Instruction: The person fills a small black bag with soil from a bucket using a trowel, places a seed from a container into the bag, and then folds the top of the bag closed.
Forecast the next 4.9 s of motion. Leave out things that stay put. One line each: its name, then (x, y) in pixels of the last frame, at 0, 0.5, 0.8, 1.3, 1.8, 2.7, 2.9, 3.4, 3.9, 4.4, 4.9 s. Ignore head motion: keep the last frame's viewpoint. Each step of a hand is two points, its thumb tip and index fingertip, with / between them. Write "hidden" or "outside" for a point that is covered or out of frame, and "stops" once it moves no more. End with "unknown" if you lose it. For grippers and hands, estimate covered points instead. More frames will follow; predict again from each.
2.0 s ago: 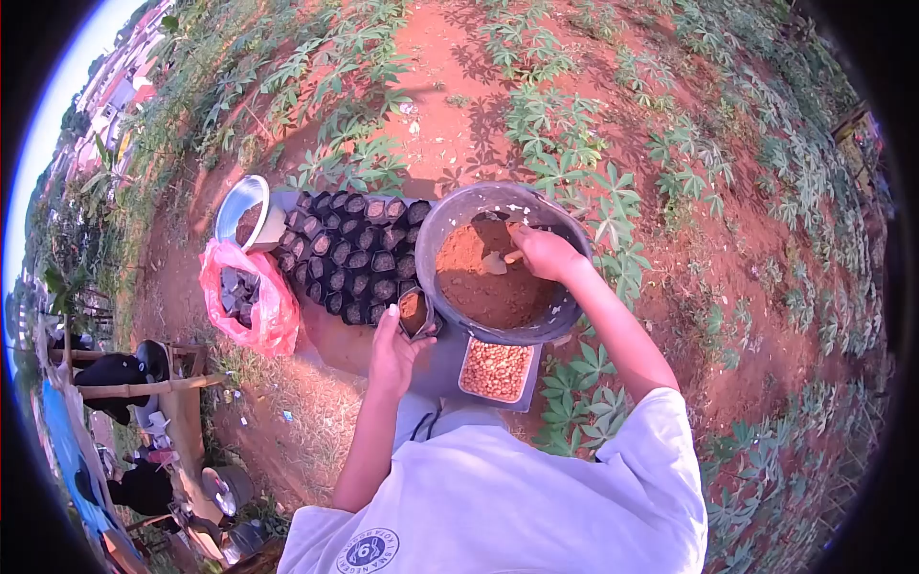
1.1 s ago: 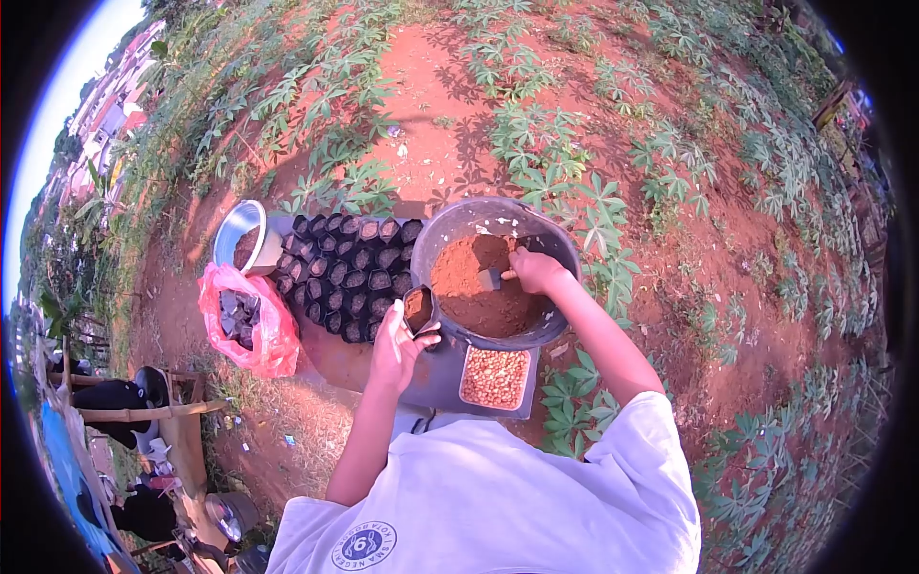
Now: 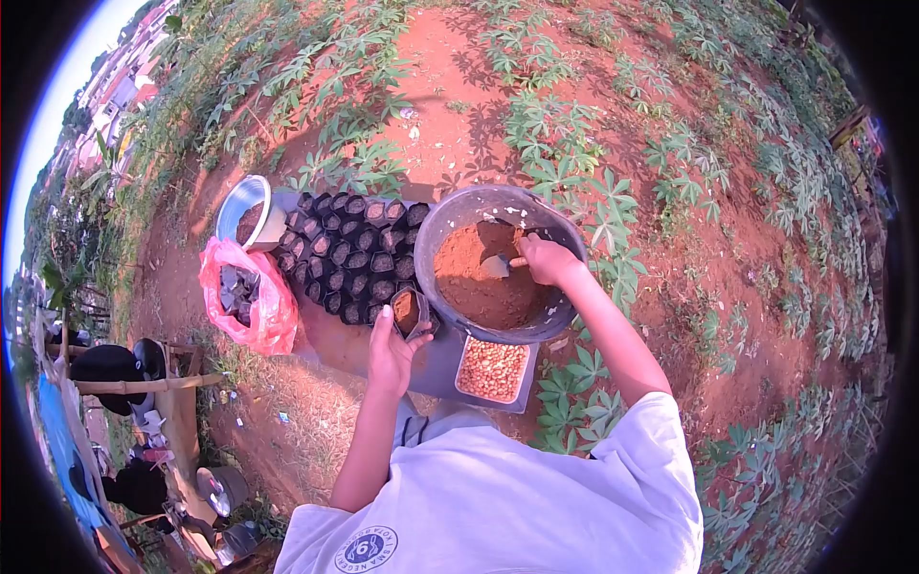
small black planting bag: (411, 311) (403, 312) (401, 315) (402, 320) (380, 329) (393, 325) (388, 321) (392, 313) (397, 282) (348, 315) (339, 308)
small trowel with wooden handle: (507, 264) (503, 265) (500, 264) (499, 269) (498, 273) (497, 279) (496, 280) (501, 281) (495, 279) stops
left hand: (385, 308)/(406, 300) (373, 311)/(396, 298) (371, 312)/(392, 298) (374, 322)/(397, 308) (353, 332)/(374, 313) (369, 327)/(389, 315) (362, 318)/(386, 305) (365, 308)/(389, 298) (372, 274)/(399, 269) (323, 304)/(341, 295) (317, 302)/(338, 290)
right hand: (536, 264)/(527, 247) (534, 261)/(524, 245) (531, 257)/(519, 241) (528, 265)/(517, 254) (527, 273)/(520, 262) (519, 275)/(516, 266) (517, 276)/(515, 265) (524, 279)/(523, 267) (516, 276)/(517, 265) (515, 279)/(516, 269) (514, 285)/(516, 271)

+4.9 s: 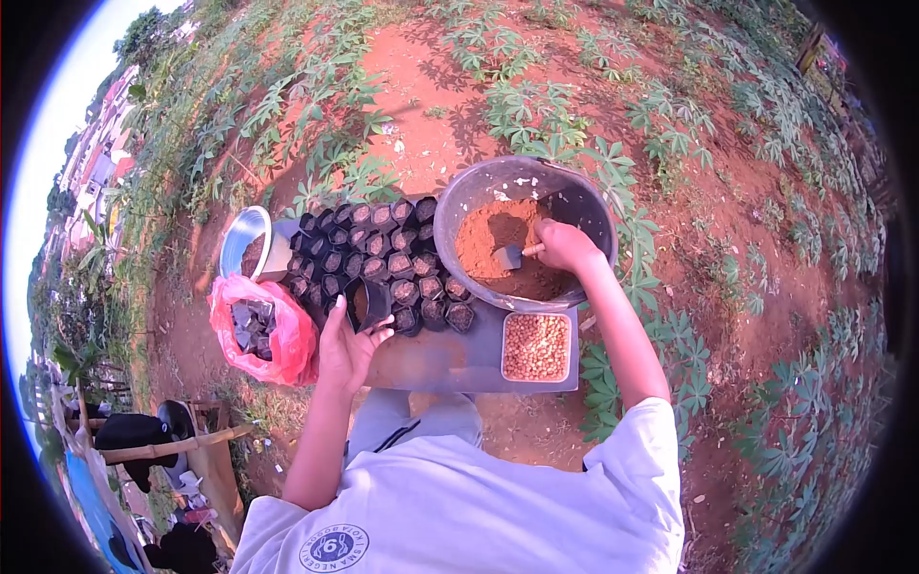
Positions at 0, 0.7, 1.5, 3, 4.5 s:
small black planting bag: (368, 303) (355, 286) (372, 270) (386, 257) (414, 237)
left hand: (342, 299)/(363, 286) (326, 283)/(352, 276) (342, 260)/(370, 253) (360, 248)/(385, 240) (389, 227)/(416, 226)

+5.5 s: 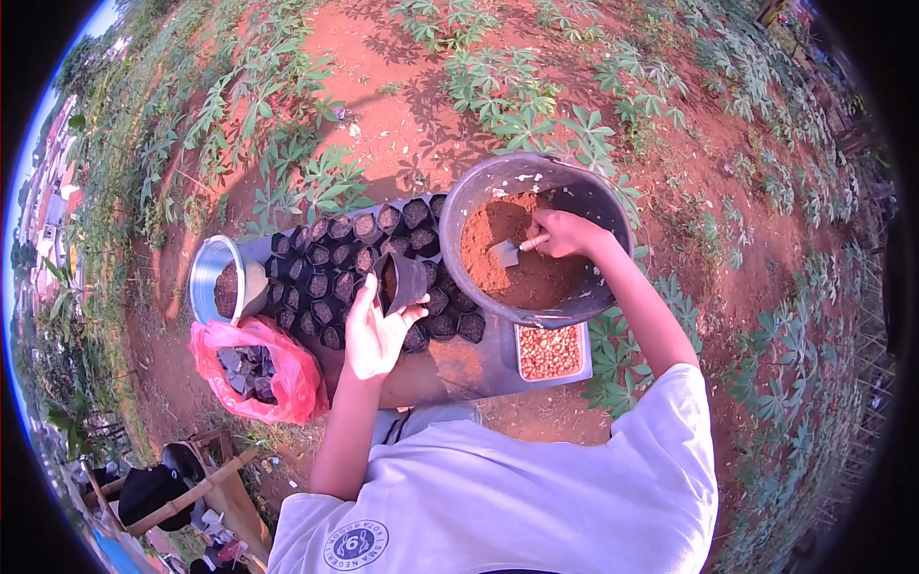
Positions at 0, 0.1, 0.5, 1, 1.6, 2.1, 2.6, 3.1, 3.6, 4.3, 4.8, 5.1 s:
small black planting bag: (404, 283) (403, 285) (386, 296) (363, 313) (344, 327) (337, 330) (330, 332) (306, 343) (336, 331) (327, 341) (366, 307) (430, 254)
small trowel with wooden handle: (517, 250) (517, 249) (513, 248) (513, 248) (513, 249) (513, 250) (513, 249) (510, 243) (510, 247) (511, 244) (524, 240) (543, 230)
left hand: (365, 279)/(395, 263) (367, 279)/(399, 264) (351, 293)/(383, 280) (330, 313)/(359, 298) (310, 332)/(339, 312) (299, 331)/(335, 312) (295, 334)/(327, 313) (275, 345)/(306, 326) (300, 327)/(335, 312) (297, 340)/(327, 324) (354, 312)/(367, 300) (413, 252)/(424, 247)
right hand: (543, 246)/(541, 235) (544, 244)/(542, 234) (540, 244)/(539, 233) (538, 245)/(538, 235) (538, 243)/(536, 233) (537, 243)/(536, 233) (536, 242)/(536, 231) (530, 236)/(531, 224) (532, 242)/(534, 232) (533, 238)/(531, 225) (554, 237)/(553, 227) (581, 235)/(581, 220)

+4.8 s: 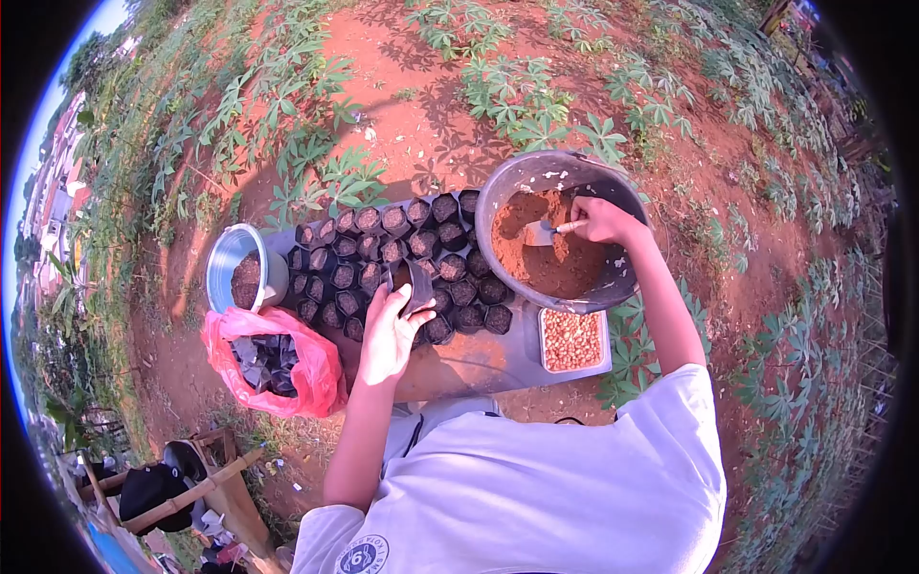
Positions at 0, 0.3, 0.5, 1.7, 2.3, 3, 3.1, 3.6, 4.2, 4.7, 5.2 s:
small black planting bag: (411, 284) (473, 235) (501, 228) (524, 262) (428, 338) (392, 466) (396, 471) (482, 408) (543, 333) (548, 311) (509, 304)
small trowel with wooden handle: (553, 231) (578, 216) (588, 217) (573, 265) (433, 366) (393, 520) (402, 528) (576, 427) (605, 231) (564, 225) (555, 233)
left hand: (400, 288)/(411, 278) (459, 233)/(467, 229) (485, 219)/(492, 221) (503, 254)/(513, 259) (409, 341)/(421, 329) (375, 471)/(387, 453) (380, 475)/(391, 457) (459, 414)/(474, 394) (530, 339)/(533, 320) (534, 319)/(535, 300) (496, 312)/(498, 293)
right hand: (581, 229)/(580, 219) (612, 220)/(612, 207) (628, 223)/(625, 205) (583, 277)/(598, 259) (460, 370)/(464, 356) (425, 525)/(422, 519) (437, 534)/(430, 528) (628, 432)/(630, 417) (630, 230)/(619, 215) (590, 225)/(574, 212) (590, 235)/(572, 221)

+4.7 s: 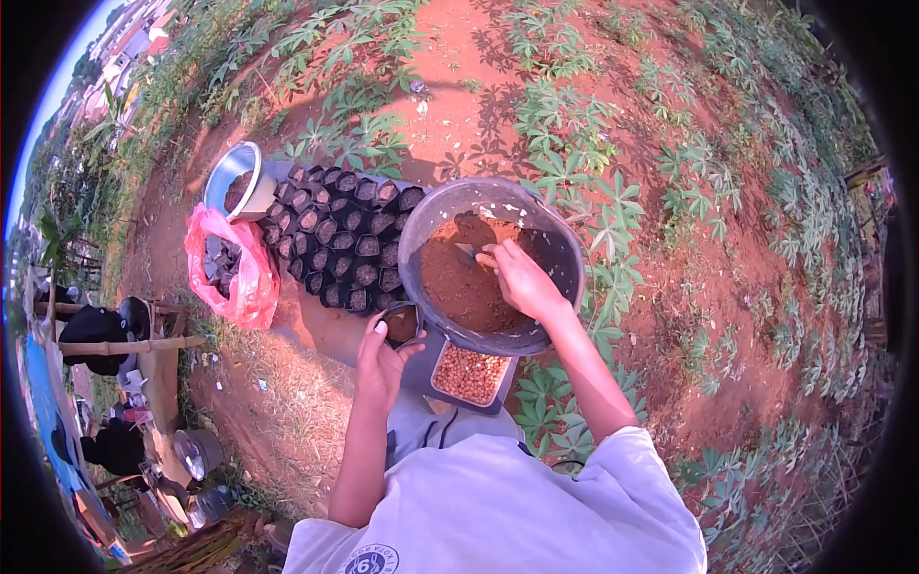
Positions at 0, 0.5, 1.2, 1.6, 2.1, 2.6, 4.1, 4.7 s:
small black planting bag: (401, 323) (373, 300) (360, 309) (348, 304) (353, 291) (360, 295) (382, 298) (370, 288)
small trowel with wooden handle: (477, 257) (479, 263) (478, 273) (485, 273) (480, 270) (481, 273) (397, 307) (396, 295)
left hand: (380, 322)/(398, 308) (354, 300)/(373, 287) (339, 303)/(359, 294) (328, 298)/(348, 289) (336, 285)/(356, 277) (337, 288)/(363, 283) (364, 297)/(379, 284) (349, 283)/(365, 275)
right hand: (505, 269)/(493, 249) (513, 280)/(501, 259) (502, 290)/(497, 272) (507, 283)/(506, 270) (502, 279)/(501, 269) (507, 287)/(502, 275) (443, 337)/(436, 317) (447, 334)/(435, 305)

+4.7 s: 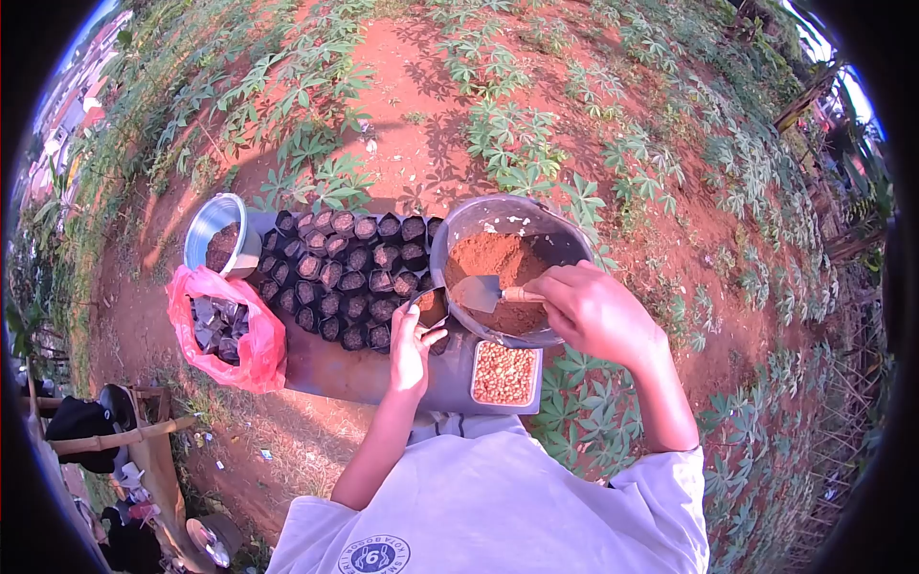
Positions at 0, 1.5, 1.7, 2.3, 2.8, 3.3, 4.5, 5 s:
small black planting bag: (429, 309) (457, 351) (443, 351) (431, 363) (451, 351) (451, 355) (457, 333) (446, 343)
small trowel with wooden handle: (500, 294) (519, 269) (519, 263) (512, 261) (509, 270) (505, 274) (508, 277) (528, 298)
left hand: (410, 307)/(419, 298) (438, 353)/(450, 341) (422, 353)/(434, 341) (411, 368)/(424, 352) (432, 354)/(449, 343) (431, 356)/(443, 343) (439, 337)/(451, 324) (427, 345)/(444, 336)
right hand: (555, 313)/(540, 292) (544, 269)/(537, 259) (550, 265)/(539, 250) (543, 264)/(531, 248) (533, 270)/(527, 261) (529, 271)/(523, 263) (540, 270)/(530, 267) (575, 301)/(563, 287)

